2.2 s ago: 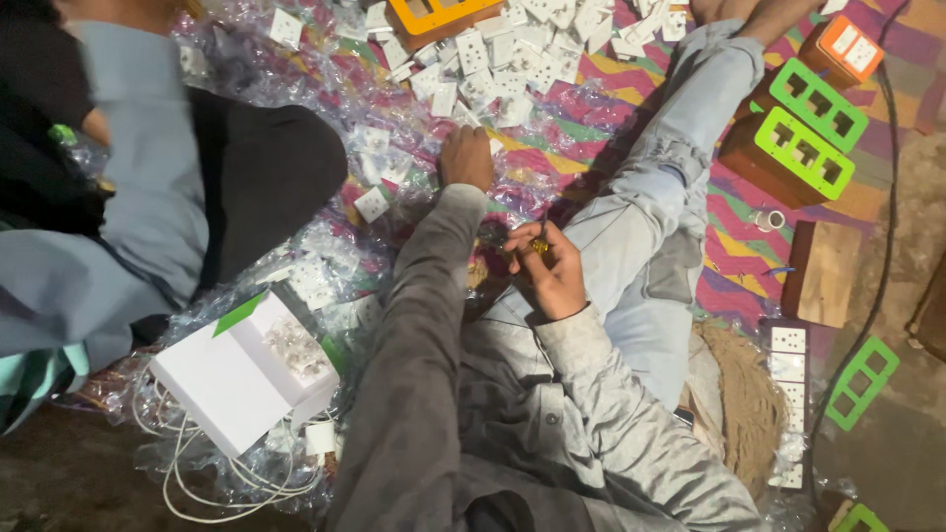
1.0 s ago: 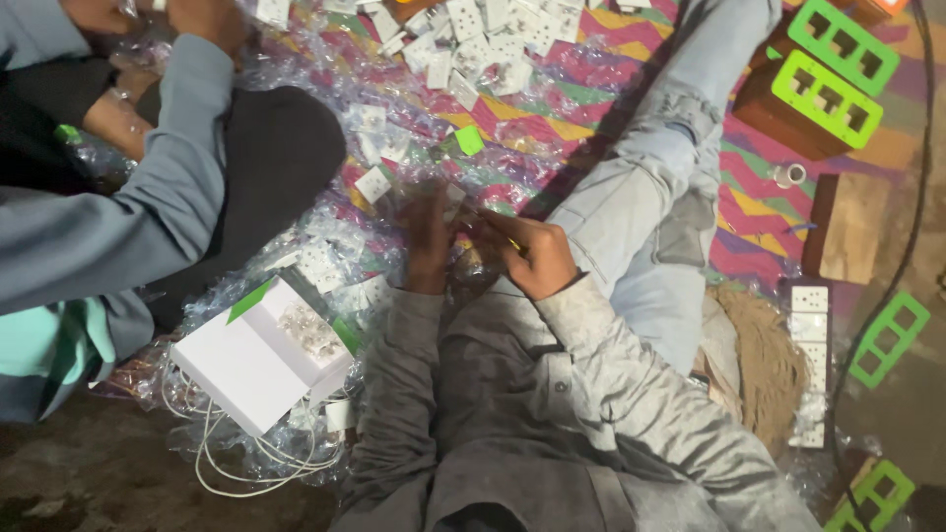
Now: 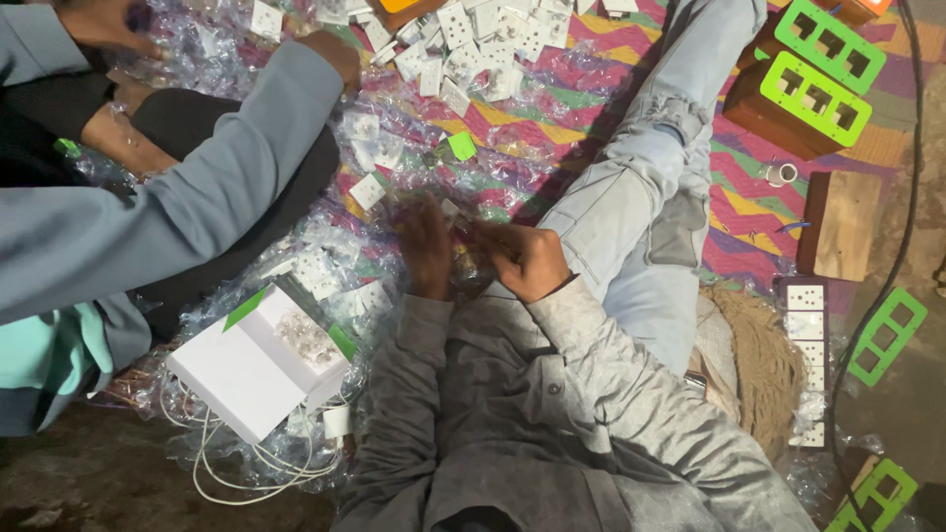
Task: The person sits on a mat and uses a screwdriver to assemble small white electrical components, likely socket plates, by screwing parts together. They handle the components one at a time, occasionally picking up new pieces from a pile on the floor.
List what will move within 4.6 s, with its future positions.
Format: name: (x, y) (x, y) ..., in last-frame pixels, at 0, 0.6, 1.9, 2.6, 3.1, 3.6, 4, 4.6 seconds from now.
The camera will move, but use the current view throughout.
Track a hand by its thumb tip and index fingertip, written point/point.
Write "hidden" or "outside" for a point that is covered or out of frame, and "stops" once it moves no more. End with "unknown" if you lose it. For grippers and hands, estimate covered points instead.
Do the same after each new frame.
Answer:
yellow-handled screwdriver: (495, 241) (497, 244) (480, 242) (495, 235) (522, 228) (549, 220) (571, 214) (524, 221)
white socket plate: (451, 210) (452, 214) (452, 230) (457, 214) (465, 221) (486, 226) (485, 236) (481, 227)
left hand: (435, 212)/(427, 186) (430, 206)/(429, 218) (432, 221)/(434, 239) (436, 202)/(438, 220) (442, 213)/(435, 214) (469, 205)/(488, 210) (479, 218)/(491, 250) (464, 223)/(464, 219)
right hand: (495, 246)/(479, 222) (492, 244)/(479, 227) (481, 257)/(476, 240) (484, 236)/(484, 230) (488, 239)/(490, 224) (513, 215)/(511, 215) (577, 193)/(560, 200) (508, 219)/(502, 216)

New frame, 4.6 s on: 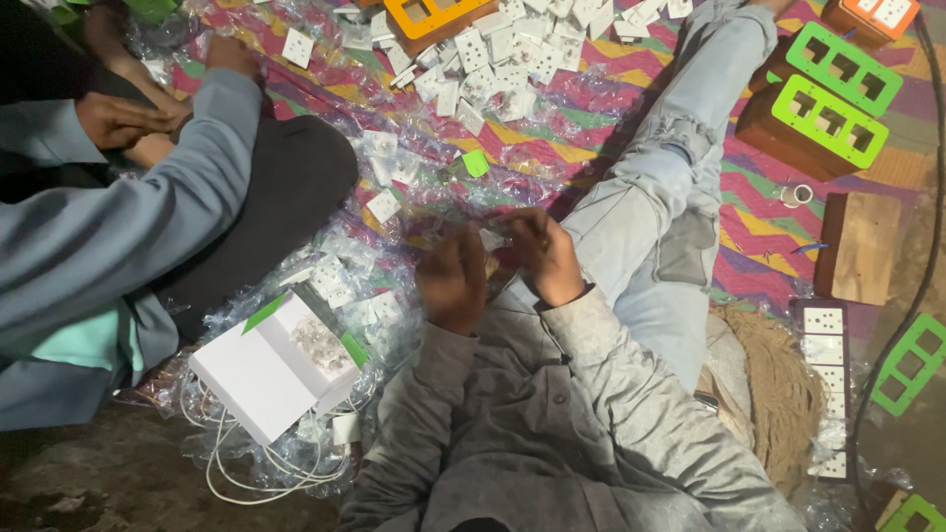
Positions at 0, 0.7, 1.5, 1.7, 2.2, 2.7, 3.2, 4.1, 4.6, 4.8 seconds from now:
yellow-handled screwdriver: (532, 233) hidden hidden (513, 242) (537, 238) (558, 234) (559, 226) hidden hidden hidden
white socket plate: (489, 238) (448, 250) (448, 242) (447, 242) (502, 254) (471, 252) (443, 250) (497, 247) (491, 268) (496, 262)
left hand: (472, 234)/(473, 230) (448, 235)/(445, 231) (434, 229)/(440, 244) (427, 227)/(434, 241) (491, 239)/(491, 238) (512, 250)/(500, 232) (440, 242)/(449, 224) (481, 242)/(487, 242) (479, 244)/(477, 229) (483, 239)/(480, 224)
right hand: (517, 231)/(510, 229) (480, 263)/(480, 247) (531, 240)/(524, 225) (507, 254)/(503, 231) (513, 249)/(511, 245) (534, 230)/(541, 242) (529, 217)/(531, 221) (511, 254)/(506, 231) (518, 268)/(506, 255) (527, 274)/(511, 254)

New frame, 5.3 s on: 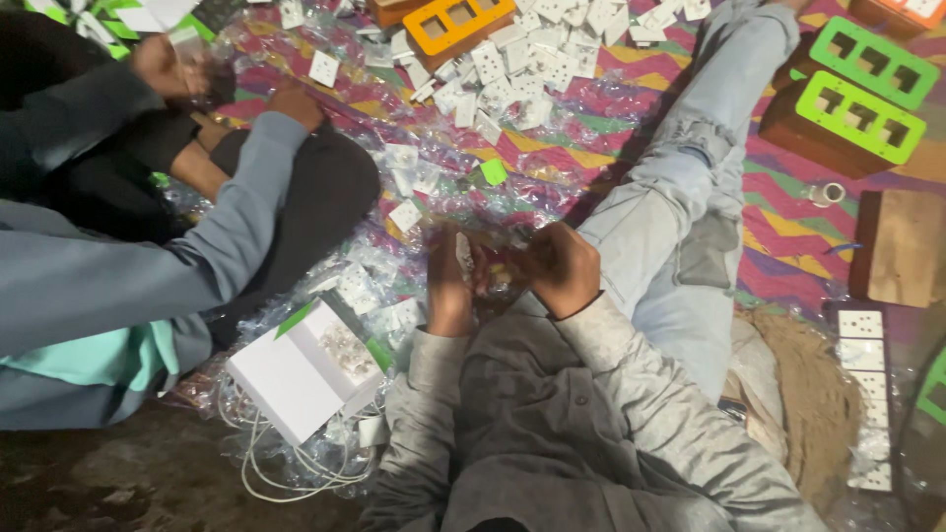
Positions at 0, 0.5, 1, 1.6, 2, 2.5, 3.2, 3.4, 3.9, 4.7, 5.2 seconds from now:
yellow-handled screwdriver: hidden hidden hidden hidden hidden (522, 237) (518, 243) (527, 237) (530, 235) (551, 225) (552, 228)
white socket plate: (464, 254) (484, 261) (502, 267) (511, 254) (495, 250) (476, 247) (472, 242) (472, 241) (485, 254) (437, 254) (437, 202)
left hand: (444, 226)/(473, 248) (492, 259)/(492, 234) (494, 266)/(494, 239) (492, 226)/(529, 238) (487, 233)/(495, 232) (478, 250)/(480, 236) (467, 239)/(465, 228) (455, 237)/(462, 228) (470, 226)/(478, 231) (411, 235)/(429, 239) (422, 238)/(433, 243)
right hand: (511, 253)/(534, 239) (513, 257)/(514, 239) (518, 256)/(517, 239) (459, 329)/(464, 328) (490, 213)/(486, 225) (494, 247)/(487, 241) (491, 243)/(490, 238) (496, 241)/(494, 236) (493, 242)/(493, 241) (518, 222)/(519, 210) (519, 220)/(522, 212)

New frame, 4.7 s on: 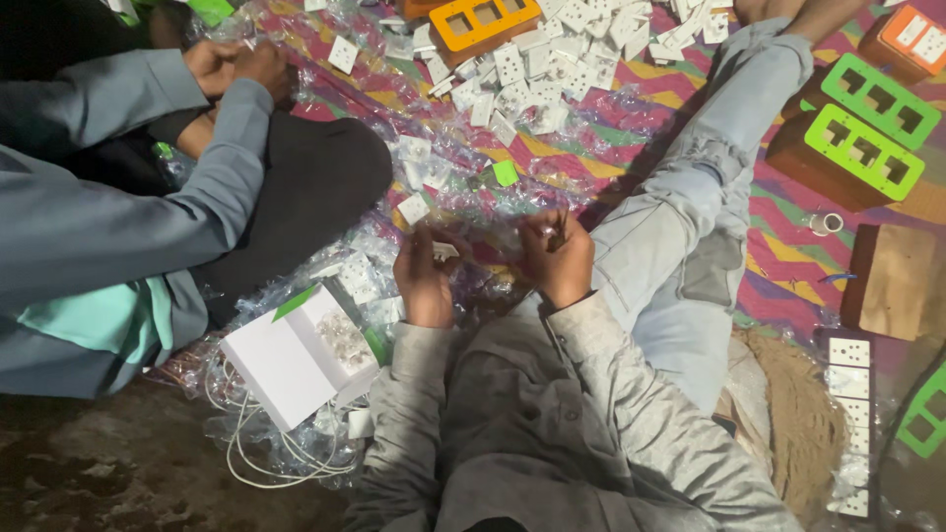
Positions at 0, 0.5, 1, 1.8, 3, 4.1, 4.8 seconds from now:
yellow-handled screwdriver: (559, 232) (560, 235) (546, 232) (537, 225) (518, 238) (522, 252) (541, 259)
white socket plate: (443, 251) (449, 199) (455, 145) hidden hidden hidden hidden
white socket plate: (414, 208) (414, 208) hidden hidden (468, 222) (487, 227) (510, 244)
left hand: (420, 230)/(437, 236) (428, 234)/(439, 240) (400, 127)/(425, 115) (422, 205)/(419, 178) (430, 203)/(464, 209) (482, 215)/(476, 216) (496, 226)/(498, 226)
right hand: (527, 226)/(528, 214) (527, 224)/(531, 216) (523, 224)/(518, 223) (521, 219)/(514, 227) (512, 250)/(509, 225) (523, 262)/(515, 239) (533, 262)/(545, 253)

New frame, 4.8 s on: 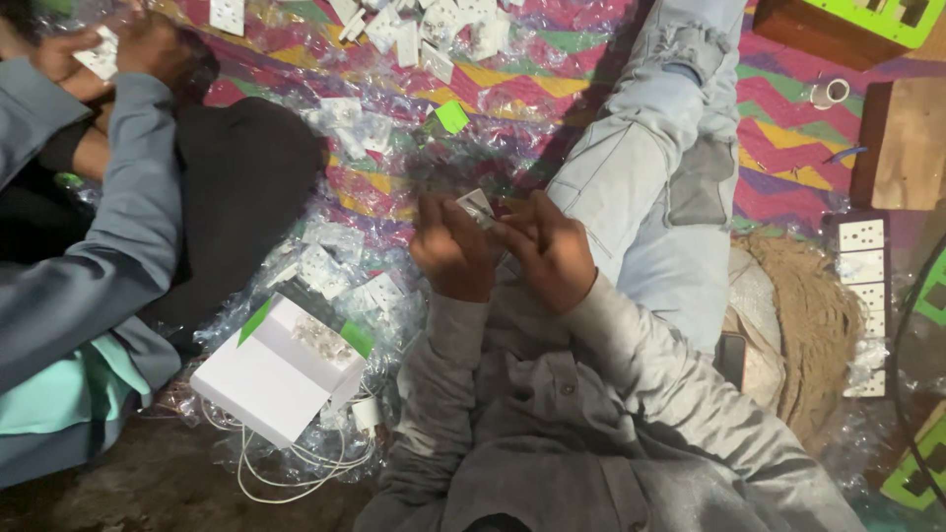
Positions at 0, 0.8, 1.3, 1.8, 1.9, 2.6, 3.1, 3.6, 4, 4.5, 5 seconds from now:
yellow-handled screwdriver: (510, 225) (562, 310) (603, 378) (642, 343) (640, 323) (556, 109) (521, 80) hidden hidden hidden hidden
white socket plate: (475, 208) (686, 373) (543, 353) (602, 272) (605, 248) (514, 80) (491, 67) (461, 160) (497, 164) (388, 194) (423, 216)
left hand: (449, 200)/(454, 198) (672, 371)/(661, 368) (529, 347)/(530, 338) (591, 260)/(588, 270) (583, 227)/(583, 251) (484, 70)/(494, 103) (454, 49)/(474, 79) (457, 153)/(466, 140) (458, 141)/(478, 147) (372, 168)/(398, 203) (400, 204)/(409, 216)
right hand: (501, 231)/(514, 215) (712, 384)/(730, 381) (588, 384)/(610, 362) (629, 348)/(657, 328) (626, 326)/(651, 309) (547, 111)/(558, 105) (512, 85)/(534, 83) (507, 173)/(504, 140) (762, 82)/(749, 93) (478, 323)/(475, 310) (521, 229)/(509, 221)

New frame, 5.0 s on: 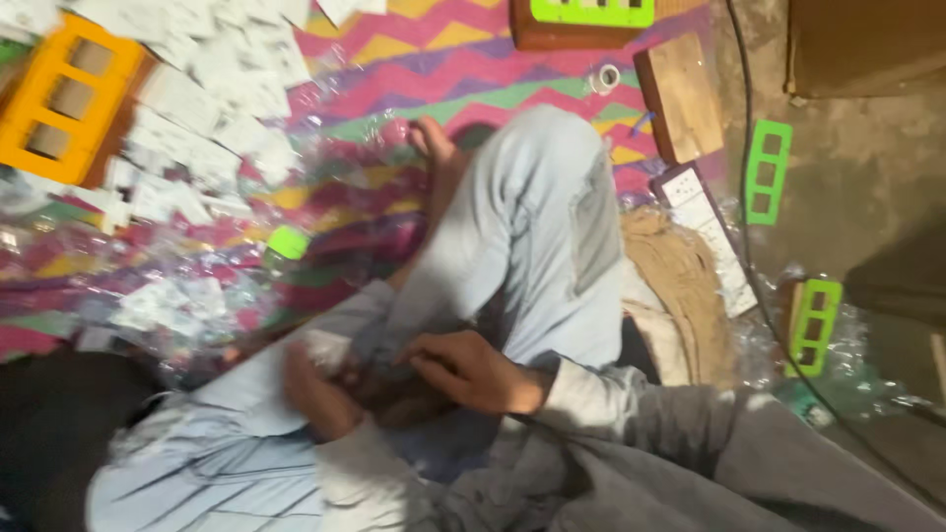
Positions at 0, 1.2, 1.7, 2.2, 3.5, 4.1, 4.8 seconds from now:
yellow-handled screwdriver: hidden (354, 184) (348, 194) (351, 210) (321, 219) (320, 269) (320, 280)
white socket plate: (327, 352) (339, 226) (369, 260) (309, 249) (284, 249) (272, 264) (283, 277)
left hand: (298, 355)/(312, 359) (306, 211)/(313, 200) (325, 229)/(350, 235) (276, 242)/(287, 234) (271, 248)/(258, 219) (228, 265)/(256, 227) (244, 258)/(275, 255)
right hand: (416, 366)/(403, 360) (329, 203)/(333, 212) (332, 209)/(335, 208) (322, 228)/(328, 222) (320, 238)/(304, 220) (308, 287)/(284, 268) (312, 295)/(313, 278)

